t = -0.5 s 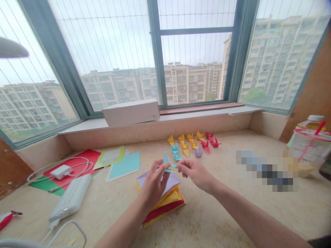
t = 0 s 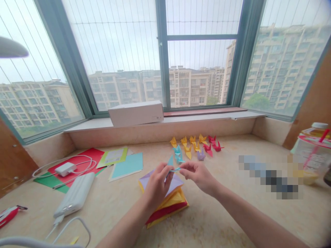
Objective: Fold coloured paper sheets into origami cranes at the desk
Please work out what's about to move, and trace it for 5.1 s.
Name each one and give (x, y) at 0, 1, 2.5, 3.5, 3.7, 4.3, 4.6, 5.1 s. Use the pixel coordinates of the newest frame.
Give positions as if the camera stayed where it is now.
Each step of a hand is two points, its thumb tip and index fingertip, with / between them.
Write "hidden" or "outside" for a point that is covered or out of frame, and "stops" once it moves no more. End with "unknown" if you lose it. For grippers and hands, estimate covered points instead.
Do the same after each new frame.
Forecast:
light blue origami paper: (173, 167) (174, 168) (174, 170) (177, 170) (178, 174) (180, 164) (180, 162) (175, 163)
left hand: (172, 172)/(175, 173) (172, 173)/(176, 172) (175, 168)/(175, 171) (172, 173)/(178, 172) (174, 175)/(179, 174) (170, 166)/(169, 164) (169, 163)/(165, 165) (176, 169)/(175, 161)
right hand: (179, 171)/(179, 172) (177, 173)/(179, 173) (182, 165)/(181, 164) (181, 168)/(180, 162) (179, 172)/(177, 172) (186, 161)/(182, 162) (188, 160)/(184, 160) (181, 172)/(176, 170)

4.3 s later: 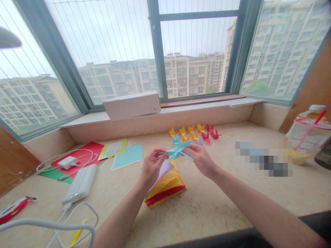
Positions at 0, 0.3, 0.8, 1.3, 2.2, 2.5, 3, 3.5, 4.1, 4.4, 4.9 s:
light blue origami paper: (177, 152) (177, 150) (172, 151) (173, 148) (174, 150) (174, 153) (175, 150) (174, 149) (175, 152) (175, 153) (172, 158)
left hand: (168, 154)/(167, 153) (166, 151)/(163, 154) (173, 157)/(172, 149) (174, 158)/(173, 152) (173, 156)/(175, 153) (172, 156)/(175, 157) (172, 157)/(175, 154) (169, 153)/(170, 149) (174, 161)/(174, 157) (174, 161)/(172, 163) (174, 161)/(176, 159)
right hand: (183, 149)/(179, 150) (184, 147)/(181, 148) (179, 159)/(174, 157) (183, 152)/(180, 153) (182, 158)/(180, 157) (184, 157)/(182, 154) (187, 150)/(183, 149) (185, 157)/(183, 157) (182, 153)/(177, 153) (178, 161)/(178, 156) (177, 164)/(174, 161)

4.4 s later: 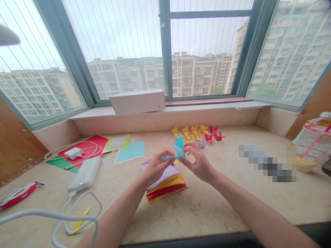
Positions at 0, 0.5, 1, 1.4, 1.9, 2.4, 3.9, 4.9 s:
left hand: (176, 159)/(175, 160) (177, 159)/(179, 157) (173, 153)/(172, 158) (170, 150)/(171, 155) (171, 151)/(171, 154) (177, 160)/(176, 158) (180, 160)/(179, 164) (176, 157)/(177, 152)
right hand: (180, 159)/(181, 155) (179, 162)/(177, 159) (181, 157)/(182, 157) (183, 155)/(182, 154) (183, 155)/(182, 157) (187, 152)/(183, 144) (184, 152)/(180, 152) (184, 154)/(182, 159)

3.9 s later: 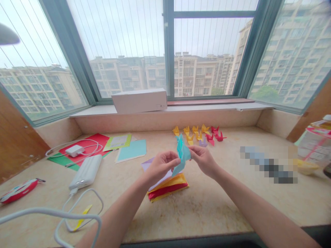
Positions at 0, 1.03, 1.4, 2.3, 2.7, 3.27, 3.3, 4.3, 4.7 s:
light blue origami paper: (182, 154) (181, 153) (180, 154) (179, 164) (178, 160) (180, 163) (180, 163) (175, 152) (175, 153)
left hand: (182, 160)/(181, 164) (179, 157)/(179, 151) (177, 156)/(178, 149) (183, 165)/(182, 160) (178, 162)/(177, 162) (176, 162)/(181, 162) (176, 162)/(181, 162) (173, 153)/(171, 161) (176, 153)/(174, 158)
right hand: (187, 151)/(182, 151) (187, 153)/(184, 158) (188, 151)/(183, 153) (187, 160)/(181, 146) (187, 161)/(182, 145) (184, 159)/(183, 144) (185, 158)/(184, 144) (183, 157)/(183, 145) (181, 166)/(180, 167)

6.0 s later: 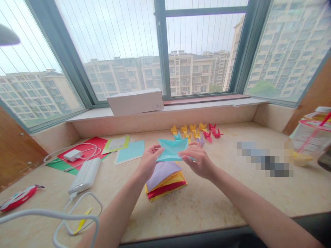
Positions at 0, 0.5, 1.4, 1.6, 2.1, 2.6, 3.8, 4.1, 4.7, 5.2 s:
light blue origami paper: (172, 149) (174, 150) (175, 156) (173, 155) (165, 166) (166, 172) (165, 174) (164, 176) (165, 167) (165, 167)
purple origami crane: (201, 141) (201, 141) (201, 141) (201, 141) (201, 141) (201, 141) (201, 141) (200, 143) (176, 142) (174, 149)
left hand: (166, 148)/(165, 147) (167, 147)/(167, 146) (164, 145)/(160, 141) (161, 144)/(157, 142) (167, 165)/(168, 164) (167, 174)/(165, 162) (169, 174)/(171, 162) (169, 174)/(170, 163) (179, 150)/(179, 147) (177, 152)/(180, 152)
right hand: (182, 159)/(178, 160) (183, 150)/(182, 150) (185, 145)/(187, 138) (182, 146)/(181, 146) (169, 169)/(163, 161) (166, 179)/(164, 165) (203, 143)/(202, 142) (206, 140)/(204, 139) (186, 156)/(178, 155) (180, 156)/(177, 154)

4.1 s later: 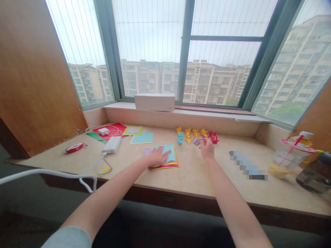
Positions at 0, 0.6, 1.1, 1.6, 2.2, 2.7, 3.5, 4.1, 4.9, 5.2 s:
light blue origami paper: (164, 154) (166, 146) stops
purple origami crane: (198, 142) (178, 136) (176, 141) (178, 147) (179, 146) (177, 145) (177, 144) (180, 144) (183, 144) (182, 146)
left hand: (168, 158)/(170, 151) (178, 141)/(180, 140) (176, 142)/(179, 143) (178, 146)/(180, 147) (177, 143)/(177, 141) (176, 142)/(172, 143) (176, 143)/(176, 142) (177, 143)/(176, 142) (177, 146)/(177, 142) (177, 146)/(179, 143)
right hand: (202, 140)/(201, 140) (183, 146)/(177, 144) (179, 146)/(177, 144) (180, 145)/(181, 146) (182, 144)/(182, 146) (181, 144)/(180, 145) (179, 144)/(177, 142) (183, 141)/(181, 143) (183, 141)/(181, 141) (179, 145)/(181, 140)

